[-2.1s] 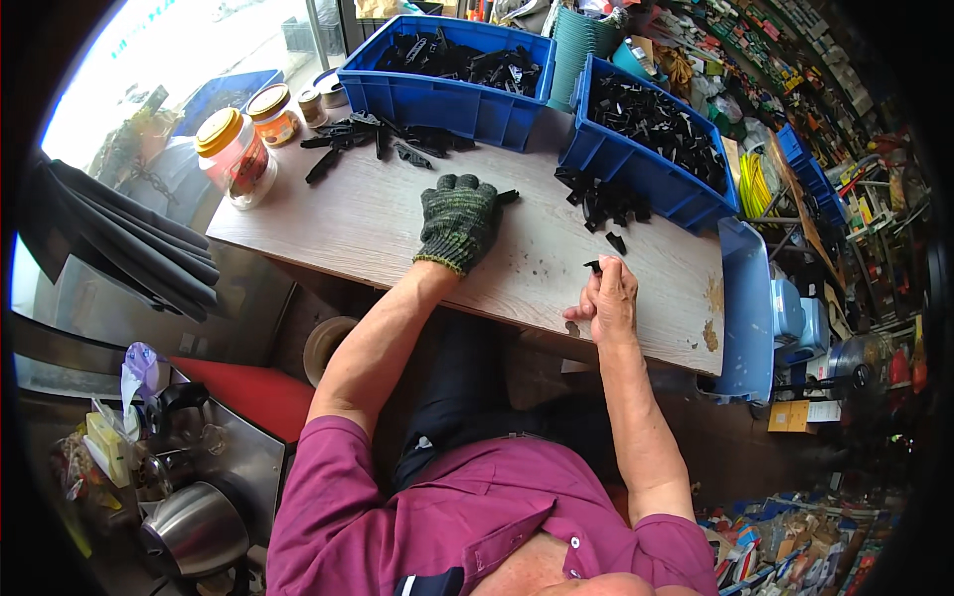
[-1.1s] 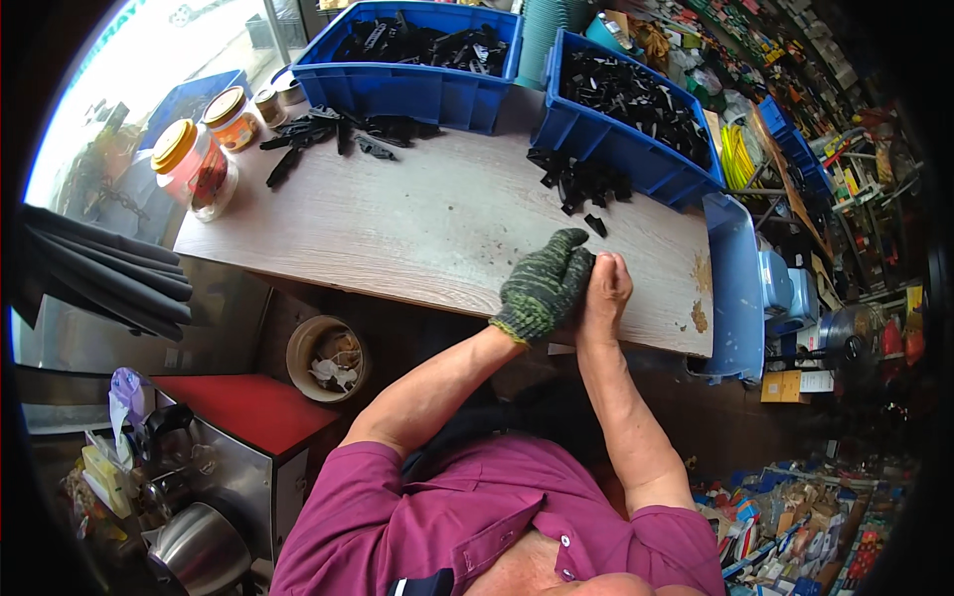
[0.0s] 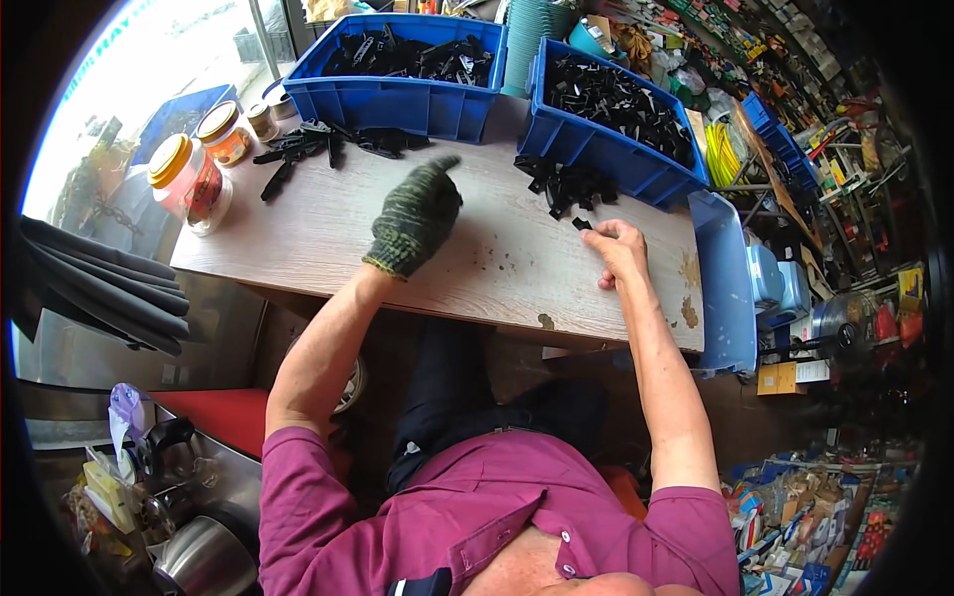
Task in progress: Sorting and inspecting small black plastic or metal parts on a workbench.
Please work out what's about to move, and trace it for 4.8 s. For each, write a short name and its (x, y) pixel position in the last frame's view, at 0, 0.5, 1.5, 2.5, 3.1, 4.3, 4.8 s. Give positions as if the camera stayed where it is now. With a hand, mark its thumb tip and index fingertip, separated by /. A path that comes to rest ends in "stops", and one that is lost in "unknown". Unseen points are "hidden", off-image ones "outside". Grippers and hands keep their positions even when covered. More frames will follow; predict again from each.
long black plastic part: (444, 164) (457, 178) (481, 206) hidden (689, 245) hidden hidden
small black plastic clip: (581, 225) (563, 240) (562, 248) hidden hidden hidden hidden
small black plastic clip: hidden hidden hidden hidden hidden (593, 227) (541, 238)
left hand: (451, 192)/(455, 169) (506, 232)/(510, 207) (469, 206)/(461, 185) (559, 254)/(557, 234) (393, 168)/(397, 152) (485, 205)/(477, 193) (538, 232)/(535, 240)
right hand: (585, 230)/(598, 231) (573, 244)/(573, 252) (573, 236)/(566, 257) (597, 246)/(589, 266) (694, 238)/(683, 244) (592, 212)/(594, 221) (547, 233)/(546, 242)

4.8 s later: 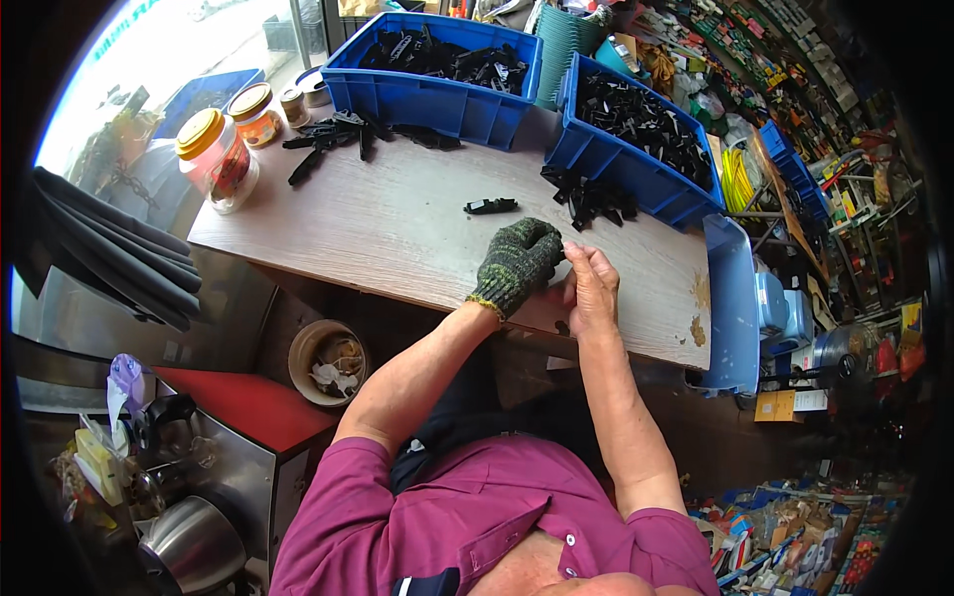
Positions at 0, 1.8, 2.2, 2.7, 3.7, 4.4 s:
long black plastic part: (490, 206) (666, 246) hidden hidden hidden hidden
long black plastic part: hidden hidden (493, 188) (500, 188) (490, 191) (587, 270)
small black plastic clip: hidden hidden hidden (627, 214) (563, 257) (597, 259)
left hand: (562, 241)/(557, 249) (432, 147)/(433, 124) (473, 190)/(483, 178) (490, 192)/(489, 178) (546, 231)/(538, 213) (569, 272)/(570, 257)
right hand: (570, 243)/(567, 252) (685, 249)/(671, 259) (647, 235)/(650, 237) (612, 220)/(619, 226) (574, 254)/(564, 261) (614, 251)/(598, 266)

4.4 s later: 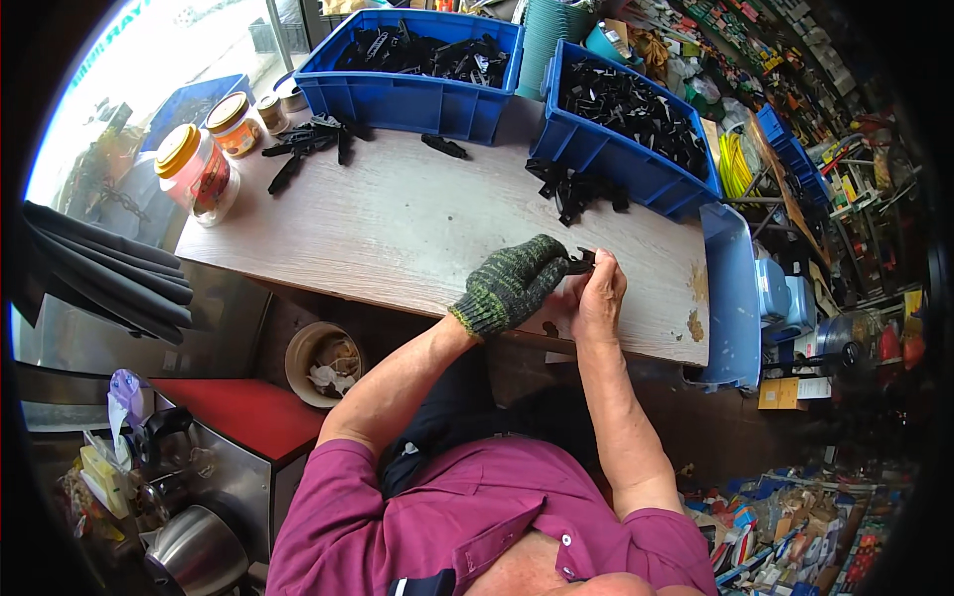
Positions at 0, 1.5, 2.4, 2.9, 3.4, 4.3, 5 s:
long black plastic part: (444, 146) (474, 156) (480, 176) (480, 176) (503, 186) hidden (675, 248)
small black plastic clip: hidden (617, 205) (581, 256) (566, 242) (582, 248) hidden hidden
long black plastic part: (285, 174) (285, 174) (285, 174) (285, 174) (285, 174) (285, 174) (315, 169)
left hand: (556, 270)/(557, 254) (471, 173)/(475, 159) (565, 257)/(575, 236) (561, 237)/(563, 236) (496, 194)/(489, 182) (592, 262)/(589, 245) (313, 175)/(304, 183)
right hand: (604, 246)/(588, 262) (618, 196)/(622, 210) (584, 244)/(578, 267) (571, 243)/(562, 253) (594, 238)/(582, 256) (609, 252)/(603, 270) (700, 245)/(681, 257)

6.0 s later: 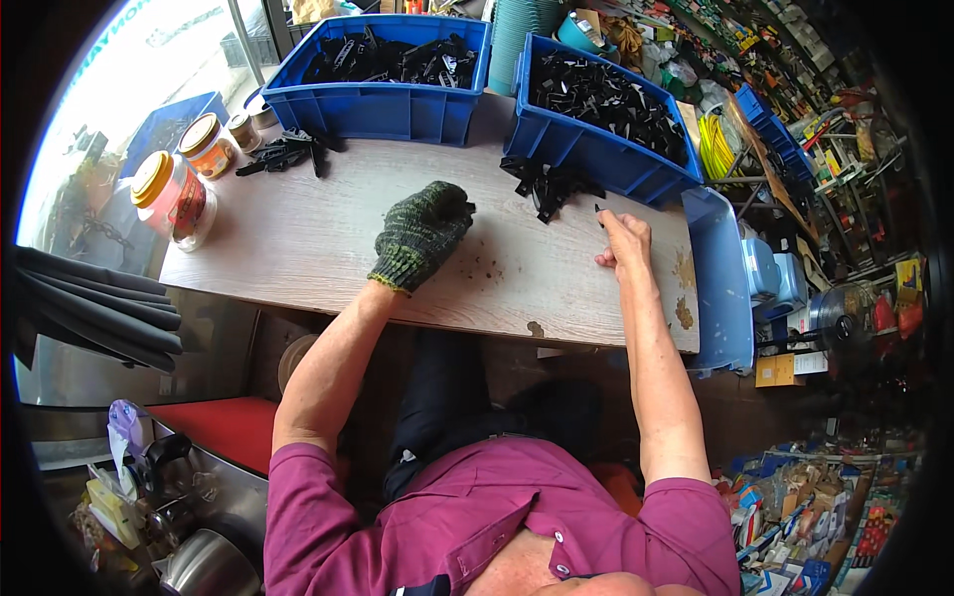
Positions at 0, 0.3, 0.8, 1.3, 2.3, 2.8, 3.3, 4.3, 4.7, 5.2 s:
long black plastic part: (467, 209) (464, 217) (452, 217) (452, 217) (518, 251) (551, 268) (548, 264) (550, 266) (641, 230) hidden
small black plastic clip: (599, 212) (584, 234) (536, 254) (535, 264) hidden hidden hidden hidden hidden hidden
bunch of long black plastic parts: (291, 152) (291, 152) (291, 152) (291, 152) (291, 152) (291, 152) (329, 148) (351, 179) stops
long black plastic part: hidden hidden hidden hidden hidden hidden hidden (402, 201) (427, 219) (472, 232)
left hand: (469, 218)/(462, 199) (457, 216)/(453, 200) (531, 251)/(535, 229) (507, 237)/(495, 212) (543, 257)/(541, 241) (364, 141)/(332, 123) (348, 163)/(337, 149) (404, 236)/(405, 205) (411, 239)/(424, 216) (457, 240)/(452, 232)
right hand: (600, 211)/(601, 222) (586, 229)/(585, 240) (546, 244)/(536, 259) (553, 243)/(548, 263) (570, 249)/(562, 267) (578, 247)/(567, 267) (575, 243)/(563, 262) (578, 246)/(565, 267) (664, 223)/(651, 238) (615, 204)/(621, 200)

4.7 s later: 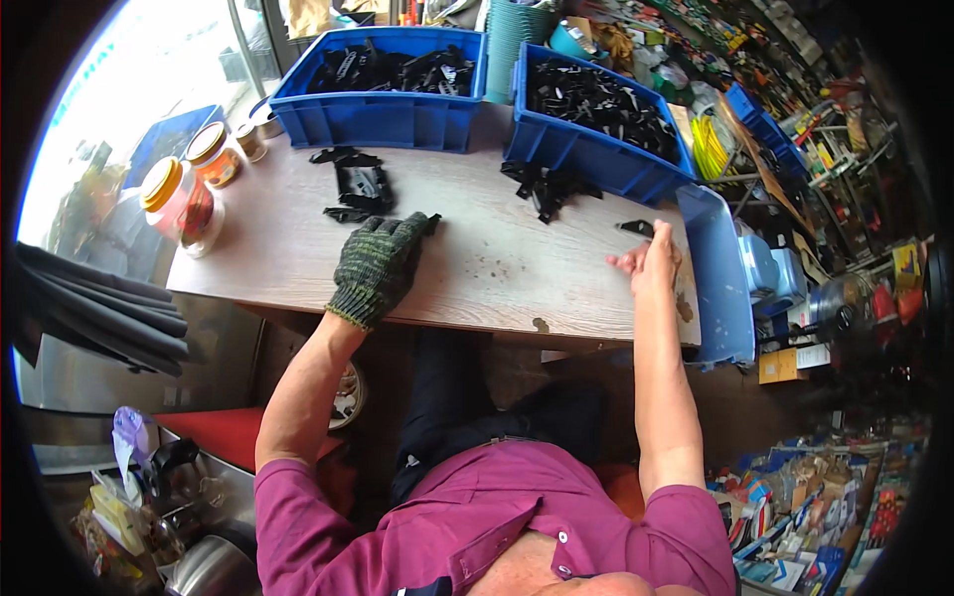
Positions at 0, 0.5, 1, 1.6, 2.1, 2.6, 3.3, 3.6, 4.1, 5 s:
long black plastic part: (429, 223) (473, 236) (476, 234) (466, 234) (477, 233) (551, 272) (562, 264) (650, 240) hidden hidden
small black plastic clip: hidden hidden (586, 195) (545, 239) (543, 257) (561, 256) hidden hidden hidden hidden
long black plastic part: hidden hidden hidden hidden hidden hidden hidden hidden (411, 215) (462, 226)
left hand: (415, 244)/(426, 221) (459, 243)/(454, 236) (465, 242)/(459, 231) (541, 262)/(533, 244) (486, 244)/(471, 225) (530, 278)/(530, 264) (526, 264)/(522, 242) (362, 216)/(360, 204) (413, 226)/(406, 210) (451, 227)/(447, 211)
right hand: (658, 220)/(646, 236) (609, 204)/(616, 201) (587, 198)/(597, 196) (542, 245)/(541, 251) (551, 243)/(551, 264) (579, 241)/(559, 247) (589, 248)/(582, 269) (672, 235)/(659, 249) (581, 217)/(586, 217) (557, 217)/(564, 223)

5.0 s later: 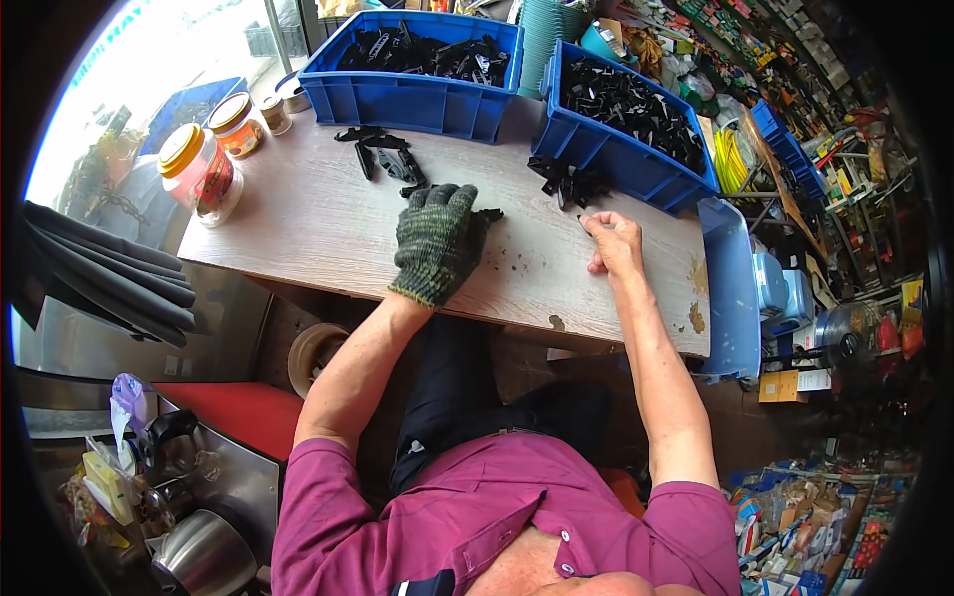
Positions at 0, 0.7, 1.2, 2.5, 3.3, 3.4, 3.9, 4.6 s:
long black plastic part: (487, 216) (474, 217) (492, 218) (583, 264) (583, 264) (580, 268) (578, 264) (663, 243)
small black plastic clip: (581, 218) (549, 241) (566, 246) hidden hidden hidden hidden hidden
left hand: (477, 216)/(474, 199) (540, 234)/(538, 223) (485, 221)/(477, 211) (572, 263)/(568, 244) (570, 269)/(568, 247) (562, 273)/(564, 247) (562, 267)/(563, 240) (569, 201)/(566, 192)
right hand: (581, 216)/(588, 222) (553, 241)/(543, 245) (576, 232)/(572, 255) (595, 250)/(586, 268) (597, 251)/(589, 274) (597, 251)/(589, 274) (592, 251)/(582, 269) (683, 241)/(669, 254)

